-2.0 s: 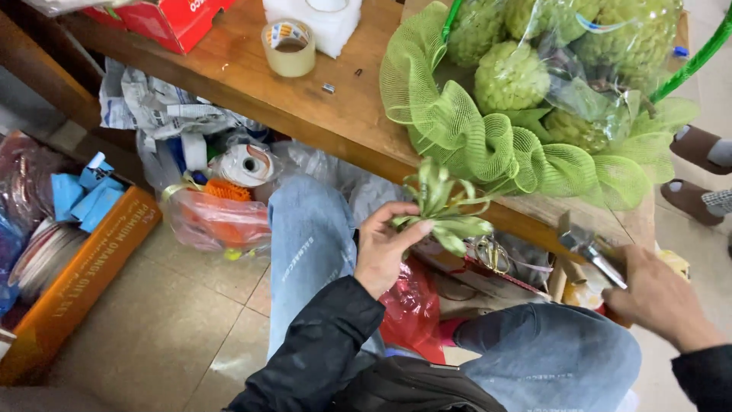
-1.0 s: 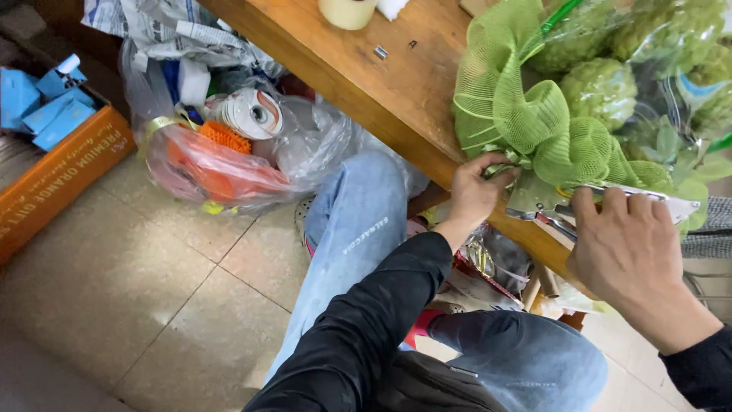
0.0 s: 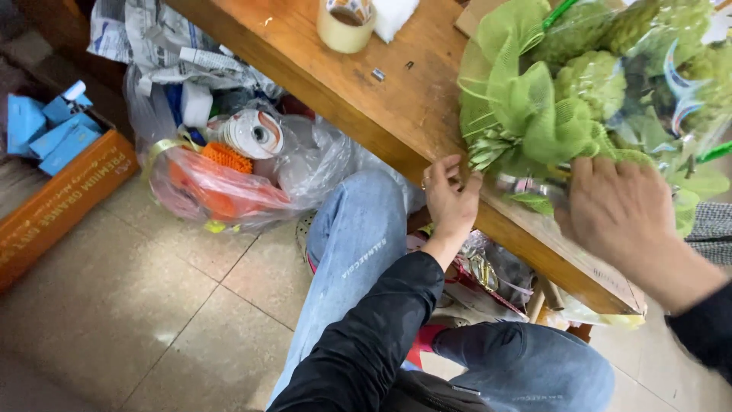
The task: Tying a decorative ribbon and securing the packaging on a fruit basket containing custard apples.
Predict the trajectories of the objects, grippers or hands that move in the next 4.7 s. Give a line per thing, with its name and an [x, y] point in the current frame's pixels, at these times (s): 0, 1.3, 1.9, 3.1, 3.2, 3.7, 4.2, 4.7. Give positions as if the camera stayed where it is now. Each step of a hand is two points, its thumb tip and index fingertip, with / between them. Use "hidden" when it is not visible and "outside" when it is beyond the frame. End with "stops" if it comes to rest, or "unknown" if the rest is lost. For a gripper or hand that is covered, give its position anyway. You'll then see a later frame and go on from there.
green ribbon bow: [489, 148] [489, 148] [491, 161] [467, 186] stops
metal staple gun: [555, 189] [637, 275] [637, 275] [637, 275] [637, 275] [623, 276] [539, 324] [509, 252]
custard apple basket with green mesh trim: [595, 92] [595, 92] [595, 92] [595, 92] [595, 92] [602, 134] [649, 160] [649, 160]
left hand: [478, 173]/[459, 160] [498, 190]/[497, 186] [478, 163]/[482, 157] [575, 0]/outside outside outside [529, 182]/[502, 162] [513, 173]/[516, 162]
right hand: [572, 193]/[593, 208] [560, 247]/[571, 236] [503, 182]/[504, 194] [595, 263]/[600, 250] [590, 256]/[595, 248] [614, 267]/[629, 267] [537, 341]/[542, 316] [494, 290]/[517, 263]

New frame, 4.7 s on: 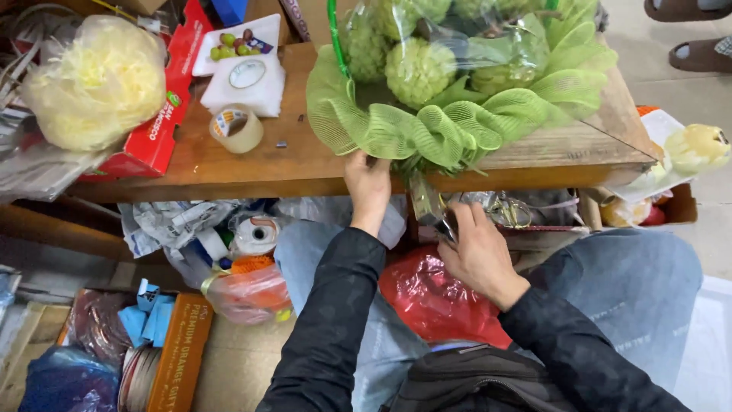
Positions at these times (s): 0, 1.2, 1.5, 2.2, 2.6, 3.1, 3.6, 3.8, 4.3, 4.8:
green ribbon bow: [412, 168] [412, 168] [412, 168] [429, 177] [433, 170] [420, 170] [418, 190] [423, 192] [423, 172] [416, 169]
metal staple gun: [432, 208] [421, 173] [475, 211] [603, 139] stops
gold-handled scissors: [508, 212] [508, 212] [508, 212] [508, 212] [508, 212] [508, 212] [506, 211] [505, 221] [503, 261] [439, 241]
custard apple basket with green mesh trim: [452, 69] [464, 59] [462, 63] [452, 61] stops
left hand: [393, 147]/[388, 137] outside outside [422, 179]/[421, 177] [389, 163]/[386, 160] [404, 211]/[396, 200] [438, 190]/[423, 183] [435, 193]/[425, 187] [428, 207]/[424, 203] [431, 218]/[426, 218]
right hand: [445, 246]/[451, 211] [422, 192]/[441, 178] [472, 233]/[484, 210] [446, 182]/[452, 175] [448, 171]/[455, 175] [518, 242]/[520, 240] [508, 213]/[513, 212] [509, 220]/[510, 218] [499, 281]/[510, 253] [432, 278]/[457, 229]

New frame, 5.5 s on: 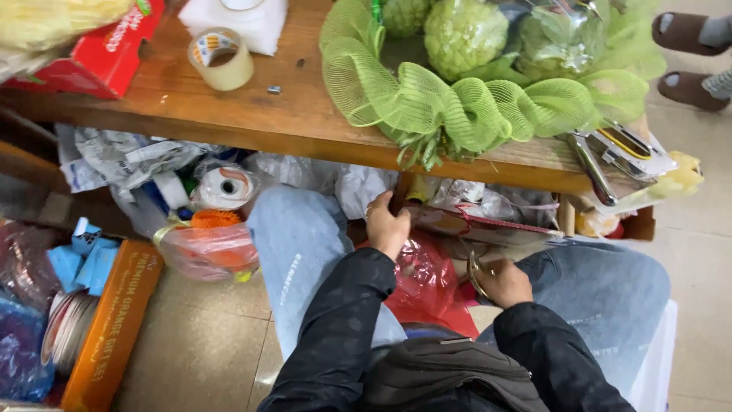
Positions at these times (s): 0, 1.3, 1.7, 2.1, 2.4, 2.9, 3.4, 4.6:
green ribbon bow: [426, 149] [426, 149] [426, 149] [426, 149] [426, 149] [429, 150] [432, 156] [414, 185]
gold-handled scissors: [477, 275] [531, 249] [515, 199] [510, 203] stops
left hand: [404, 211]/[389, 193] [415, 219]/[413, 219] [413, 225]/[410, 225] [406, 235]/[404, 235] [406, 172]/[398, 162] [423, 135]/[416, 109] [433, 123]/[428, 111] [422, 143]/[420, 124]
right hand: [471, 271]/[486, 266] [526, 271]/[536, 262] [503, 205]/[515, 219] [482, 237]/[481, 230] [501, 170]/[520, 146] [433, 135]/[454, 128] [438, 137]/[442, 130] [423, 174]/[414, 161]

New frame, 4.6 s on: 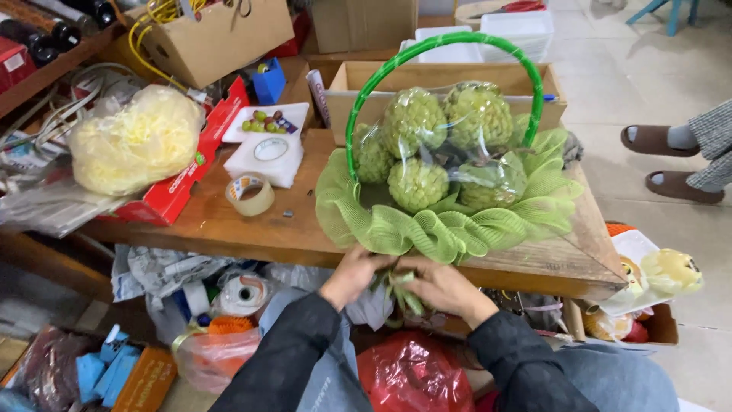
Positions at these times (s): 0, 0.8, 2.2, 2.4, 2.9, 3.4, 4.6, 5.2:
green ribbon bow: [399, 288] [449, 352] [467, 325] [464, 328] [459, 336] [455, 334] [445, 352] [446, 367]
custard apple basket with green mesh trim: [446, 166] [467, 166] [438, 181] stops
left hand: [399, 253]/[398, 237] [481, 1]/[471, 22] [493, 188]/[483, 159] [475, 344]/[450, 302] [456, 353]/[457, 335] [454, 349]/[448, 335] [448, 348]/[448, 342] [441, 341]/[446, 343]
right hand: [397, 280]/[392, 269] [454, 353]/[465, 347] [487, 327]/[488, 321] [482, 328]/[484, 316] [463, 335]/[464, 321] [482, 331]/[482, 313] [464, 344]/[460, 348] [462, 343]/[458, 346]

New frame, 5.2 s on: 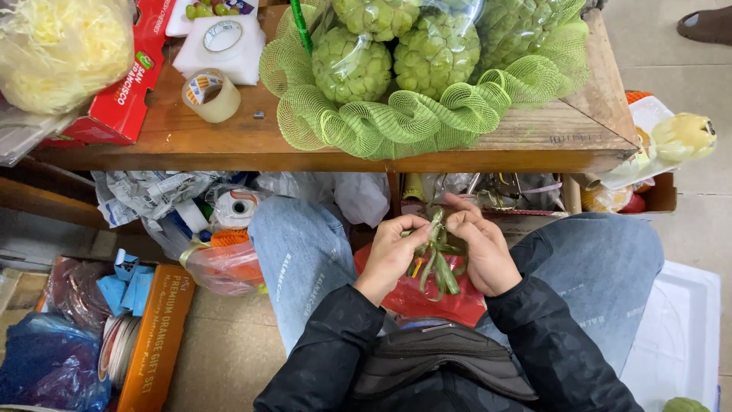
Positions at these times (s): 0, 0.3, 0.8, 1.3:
left hand: [429, 228]/[434, 229] [444, 228]/[429, 216] [424, 223]/[426, 222] [432, 237]/[424, 218]
right hand: [450, 227]/[446, 230] [456, 222]/[451, 225] [470, 207]/[453, 210] [449, 234]/[454, 205]

